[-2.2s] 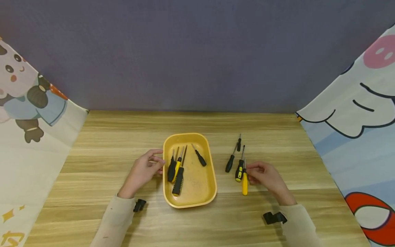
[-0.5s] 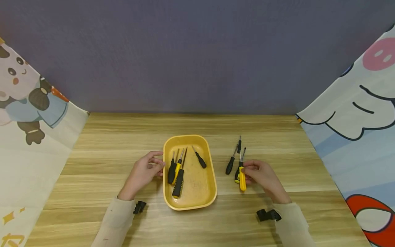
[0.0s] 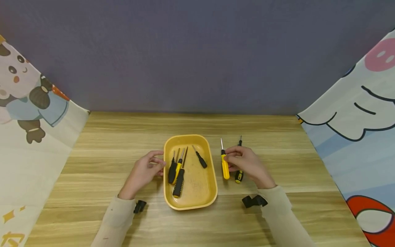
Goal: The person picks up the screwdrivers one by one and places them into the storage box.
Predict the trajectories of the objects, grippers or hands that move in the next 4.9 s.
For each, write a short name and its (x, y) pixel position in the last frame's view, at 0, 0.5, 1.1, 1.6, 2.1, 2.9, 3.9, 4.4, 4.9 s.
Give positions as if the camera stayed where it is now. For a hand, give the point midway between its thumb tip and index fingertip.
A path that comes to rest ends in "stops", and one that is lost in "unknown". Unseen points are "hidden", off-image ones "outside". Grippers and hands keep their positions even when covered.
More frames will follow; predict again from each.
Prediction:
yellow-handled screwdriver: (225, 163) (199, 156) (178, 167) (174, 171) stops
right hand: (226, 156) (199, 150) (177, 160) (174, 165) (178, 158) (241, 160) (244, 167) stops

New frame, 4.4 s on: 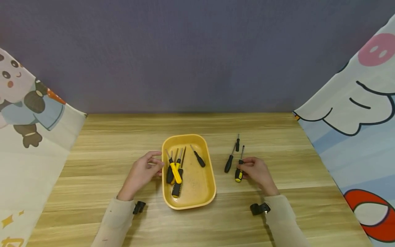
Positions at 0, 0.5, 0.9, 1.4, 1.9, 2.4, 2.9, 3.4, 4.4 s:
black and yellow screwdriver: (239, 167) (238, 165) (233, 157) (213, 151) (188, 151) (176, 161) (173, 167) (170, 172) (170, 172)
right hand: (243, 165) (242, 162) (236, 154) (214, 148) (189, 149) (176, 159) (172, 165) (176, 157) (227, 147)

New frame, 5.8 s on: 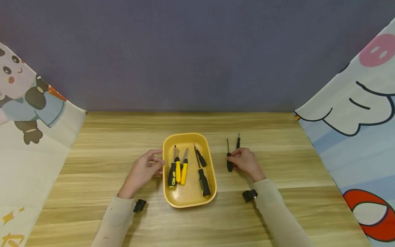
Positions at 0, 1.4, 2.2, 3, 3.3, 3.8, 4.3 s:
slim black screwdriver: (229, 158) (202, 148) (175, 164) (179, 166) stops
right hand: (231, 158) (203, 146) (176, 161) (184, 151) (203, 145) (237, 140) (244, 140)

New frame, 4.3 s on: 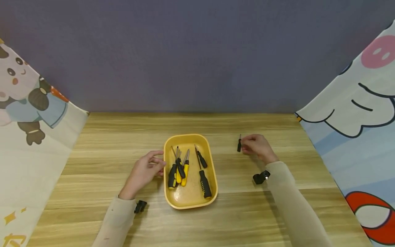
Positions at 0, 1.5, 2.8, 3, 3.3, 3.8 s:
tiny black screwdriver: (239, 144) (234, 143) (174, 155) (172, 156) (171, 163) (171, 164)
right hand: (245, 141) (236, 140) (175, 156) stops

